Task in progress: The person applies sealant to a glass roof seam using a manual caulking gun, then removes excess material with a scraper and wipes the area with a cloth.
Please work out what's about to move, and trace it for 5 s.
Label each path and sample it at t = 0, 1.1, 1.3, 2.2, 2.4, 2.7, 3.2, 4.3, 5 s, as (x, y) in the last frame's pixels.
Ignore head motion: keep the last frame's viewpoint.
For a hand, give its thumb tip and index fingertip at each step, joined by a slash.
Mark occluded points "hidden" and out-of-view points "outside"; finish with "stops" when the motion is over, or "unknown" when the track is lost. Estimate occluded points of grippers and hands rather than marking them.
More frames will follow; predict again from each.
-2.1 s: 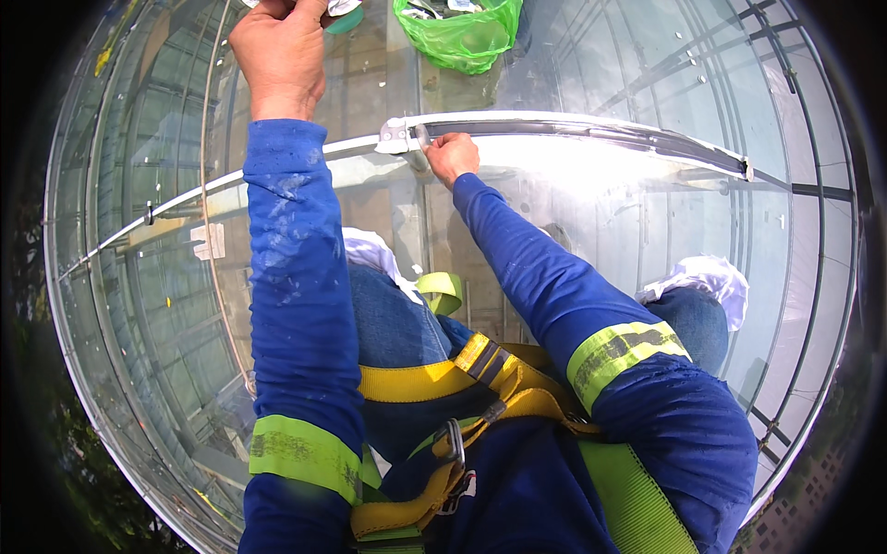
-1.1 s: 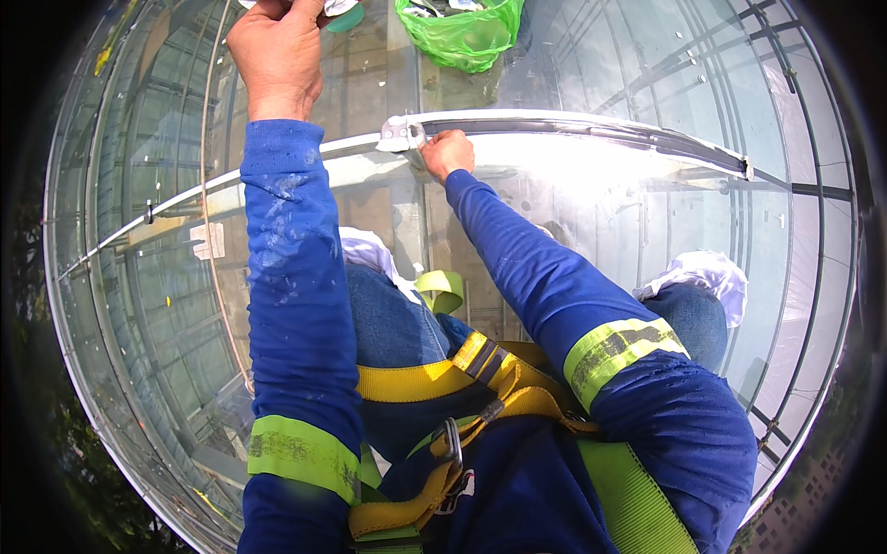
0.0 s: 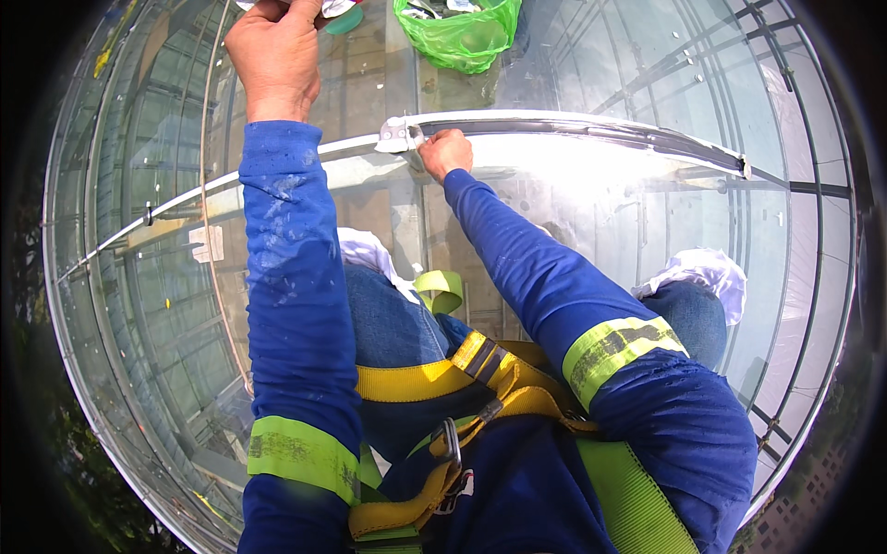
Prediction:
metal spatula scraper: (417, 137) (434, 134) (446, 132) (477, 128) (487, 128) (500, 128) (516, 126) (561, 134) (587, 142)
crumpled newspaper wad: (337, 6) (347, 2) outside outside outside outside outside hidden (583, 199)
left hand: outside outside outside outside outside outside outside (547, 222)/(555, 214) (571, 252)/(572, 184)
right hand: (426, 146)/(429, 142) (435, 133)/(451, 138) (454, 137)/(461, 136) (486, 136)/(495, 136) (495, 135)/(505, 136) (506, 136)/(516, 139) (525, 136)/(535, 140) (568, 146)/(576, 145) (596, 155)/(601, 155)

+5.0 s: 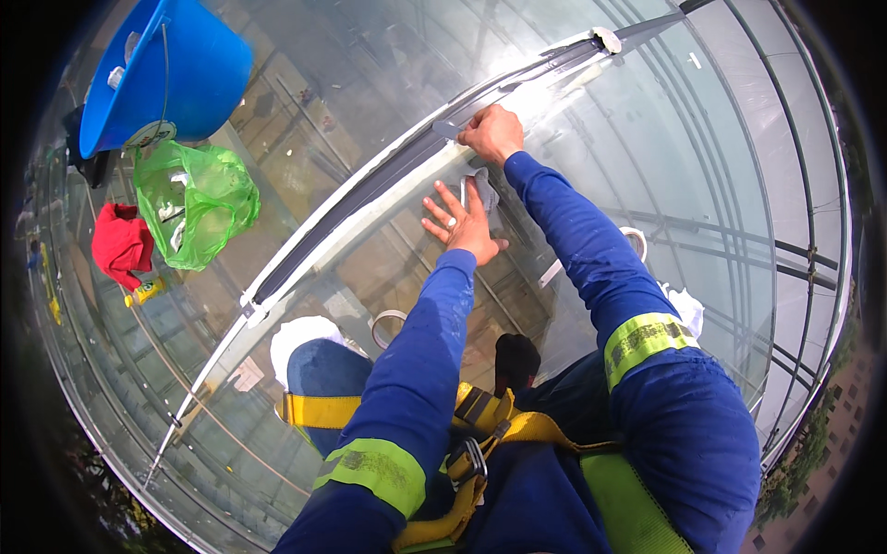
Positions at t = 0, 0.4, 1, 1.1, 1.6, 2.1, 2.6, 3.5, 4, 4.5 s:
metal spatula scraper: (448, 132) (466, 117) (498, 99) (503, 96) (530, 84) (546, 74) (482, 109) (473, 117) (505, 95) (574, 59)
crumpled newspaper wad: (481, 188) (477, 197) (471, 202) stops
right hand: (464, 138)/(470, 132) (485, 125)/(489, 120) (512, 108)/(521, 106) (518, 105)/(526, 103) (541, 93)/(550, 91) (560, 84)/(559, 82) (506, 114)/(502, 111) (489, 122)/(493, 121) (518, 101)/(526, 104) (582, 66)/(589, 69)

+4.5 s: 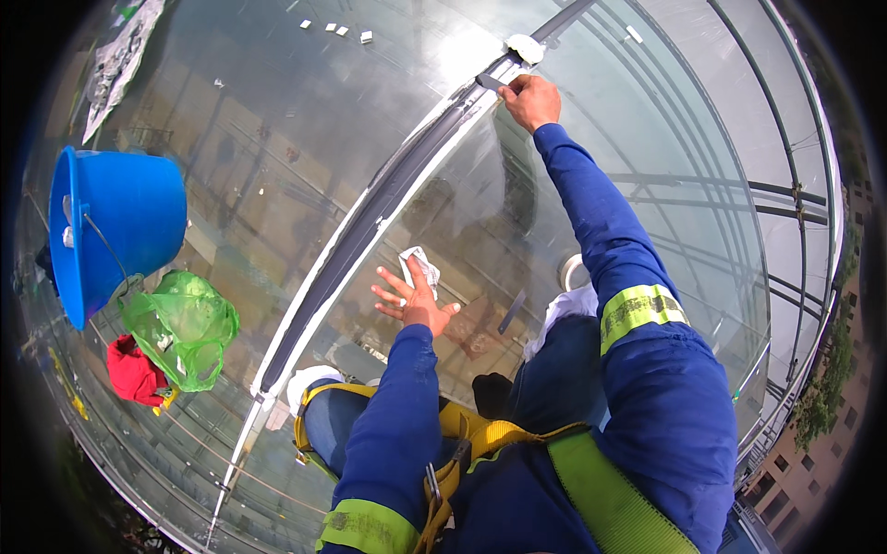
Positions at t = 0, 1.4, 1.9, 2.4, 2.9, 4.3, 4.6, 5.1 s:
metal spatula scraper: (491, 84) (513, 64) (505, 66) (496, 78) (478, 91) (385, 199) (341, 256) (199, 349)
crumpled newspaper wad: (420, 269) (418, 266) (417, 265) hidden hidden (343, 288) (189, 354) (188, 424)
right hand: (500, 90)/(510, 89) (520, 73)/(519, 66) (508, 79)/(511, 73) (501, 87)/(504, 79) (481, 102)/(486, 95) (380, 217)/(386, 207) (345, 274)/(349, 262) (212, 359)/(209, 345)

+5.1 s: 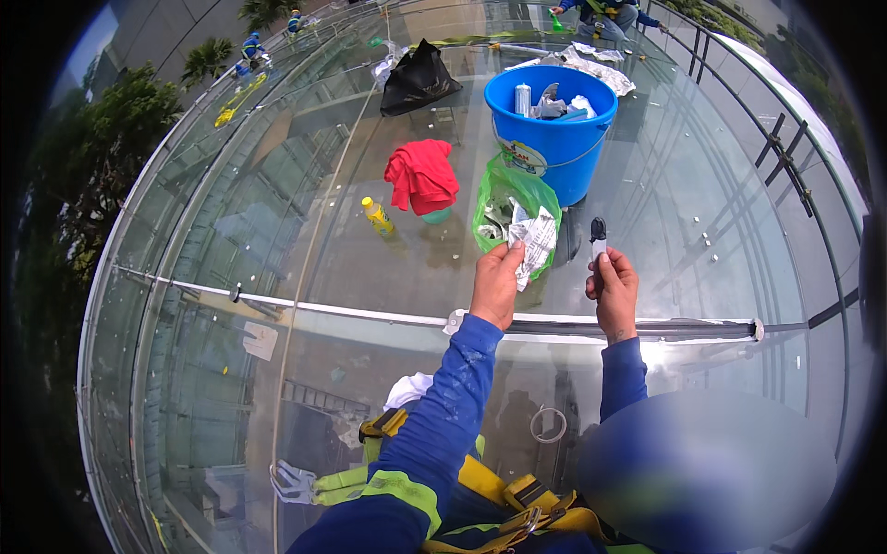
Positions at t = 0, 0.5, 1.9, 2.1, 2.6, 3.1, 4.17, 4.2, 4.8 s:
metal spatula scraper: (599, 245) (473, 218) (499, 253) (496, 234) (517, 252) (605, 220) (588, 222) (586, 221) (645, 126)
crumpled newspaper wad: (531, 240) (454, 230) (447, 226) (467, 236) (495, 233) (490, 195) hidden hidden hidden
large newspaper sheet: (550, 102) (550, 102) (550, 102) (550, 102) (550, 102) (550, 102) (545, 76) (540, 74) (537, 123)
left hand: (521, 243)/(534, 239) (435, 232)/(461, 214) (450, 226)/(453, 225) (468, 239)/(473, 232) (495, 244)/(498, 245) (481, 210)/(478, 206) (530, 52)/(521, 48) (524, 48)/(514, 45) (491, 81)/(497, 70)
right hand: (604, 258)/(598, 253) (495, 232)/(487, 225) (526, 258)/(534, 256) (531, 244)/(536, 242) (524, 254)/(531, 254) (606, 228)/(608, 231) (592, 239)/(594, 235) (590, 237)/(592, 233) (615, 150)/(624, 131)

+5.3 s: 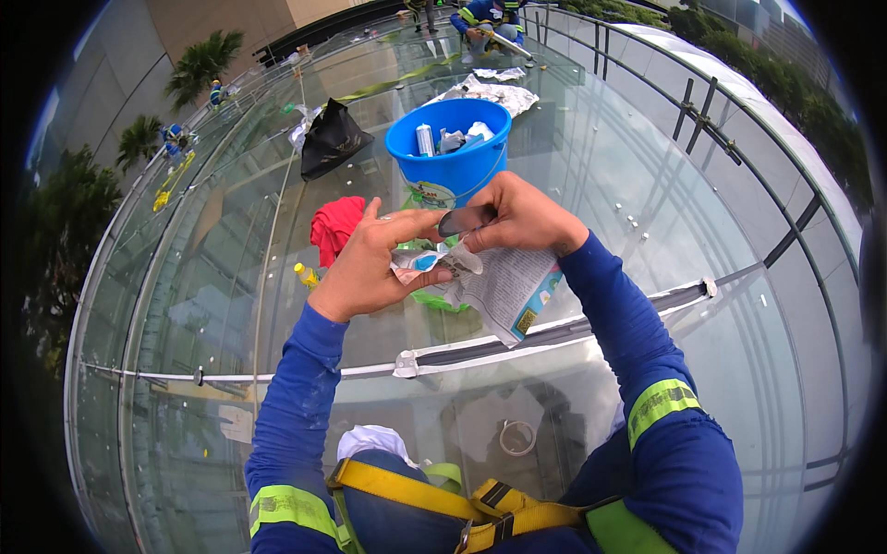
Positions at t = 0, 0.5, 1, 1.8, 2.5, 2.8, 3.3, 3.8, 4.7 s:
metal spatula scraper: (467, 219) (482, 97) (465, 139) hidden hidden (393, 314) (383, 298) (390, 304) (433, 364)
large newspaper sheet: (506, 284) (442, 149) (444, 153) (444, 153) (444, 153) (444, 153) (444, 153) hidden hidden
torn newspaper piece with photo: hidden (271, 264) (314, 323) (382, 278) (395, 281) (371, 281) (353, 283) (347, 287) (341, 297)
left hand: (439, 263)/(433, 214) (253, 271)/(253, 265) (298, 323)/(296, 311) (381, 281)/(385, 277) (389, 296)/(399, 294) (352, 276)/(362, 274) (338, 282)/(351, 277) (343, 277)/(342, 265) (344, 286)/(344, 277)
right hand: (472, 243)/(486, 236) (471, 119)/(481, 127) (449, 155)/(459, 151) (405, 310)/(410, 316) (404, 295)/(405, 303) (398, 317)/(401, 328) (403, 311)/(399, 322) (397, 320)/(392, 332) (437, 371)/(442, 370)

